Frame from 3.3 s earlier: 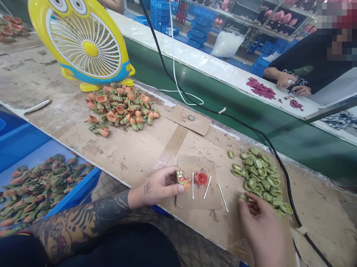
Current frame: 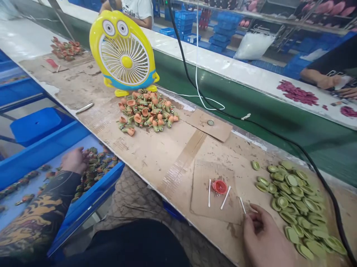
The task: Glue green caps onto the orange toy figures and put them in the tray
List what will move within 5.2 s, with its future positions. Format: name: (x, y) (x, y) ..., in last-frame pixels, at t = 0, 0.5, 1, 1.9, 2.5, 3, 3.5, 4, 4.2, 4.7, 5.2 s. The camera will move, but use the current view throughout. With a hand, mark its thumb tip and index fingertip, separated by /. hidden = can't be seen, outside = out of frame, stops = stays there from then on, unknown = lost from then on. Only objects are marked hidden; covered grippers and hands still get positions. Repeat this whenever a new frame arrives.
white cotton swab: (243, 205) (245, 205) (249, 204) (244, 197) (225, 197) (221, 196) (233, 197) (232, 193) (237, 196) (223, 192) (236, 193)
orange and green toy figure: (129, 131) (127, 132) (169, 159) (203, 182) (201, 187) (201, 188) (201, 184) (201, 180) (201, 180) (201, 181) (199, 176)

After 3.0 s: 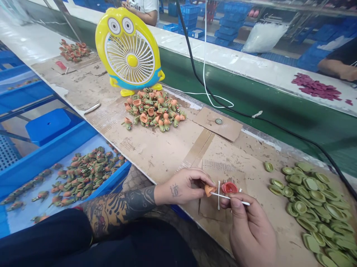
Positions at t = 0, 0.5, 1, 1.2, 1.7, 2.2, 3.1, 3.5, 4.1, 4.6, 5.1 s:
white cotton swab: (230, 199) (243, 200) (241, 195) (248, 200) (232, 194) (245, 196) (232, 197) (230, 196) (231, 195) (273, 211) (252, 218)
orange and green toy figure: (208, 190) (209, 186) (208, 182) (208, 181) (208, 182) (206, 178) (206, 183) stops
green oval cap: (311, 243) (311, 243) (311, 243) (311, 243) (311, 243) (311, 243) (311, 243) (311, 243) (311, 243) (298, 238) (289, 234)
left hand: (210, 194)/(215, 190) (214, 195)/(219, 186) (214, 188)/(212, 179) (214, 187)/(213, 179) (213, 188)/(214, 180) (211, 188)/(214, 175) (211, 197)/(210, 182) (212, 198)/(211, 183) (213, 192)/(209, 187) stops
right hand: (232, 199)/(227, 200) (246, 202)/(240, 201) (240, 195)/(238, 196) (250, 200)/(246, 199) (232, 197)/(229, 195) (246, 195)/(244, 196) (233, 198)/(229, 197) (231, 197)/(227, 196) (232, 197)/(227, 195) (277, 213)/(276, 211) (294, 227)/(301, 225)

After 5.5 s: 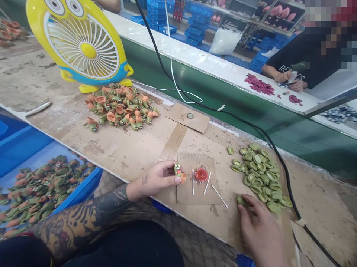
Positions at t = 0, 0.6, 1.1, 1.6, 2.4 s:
orange and green toy figure: (180, 173) (180, 174) (179, 176) (183, 188) (181, 193)
green oval cap: (242, 201) (245, 202) (239, 203) (194, 194) (186, 194)
left hand: (185, 180)/(182, 177) (185, 182)/(181, 178) (182, 187)/(182, 178) (187, 206)/(189, 185) (186, 209)/(186, 191)
right hand: (239, 204)/(239, 197) (247, 205)/(248, 198) (236, 206)/(238, 198) (195, 200)/(197, 187) (190, 198)/(186, 190)

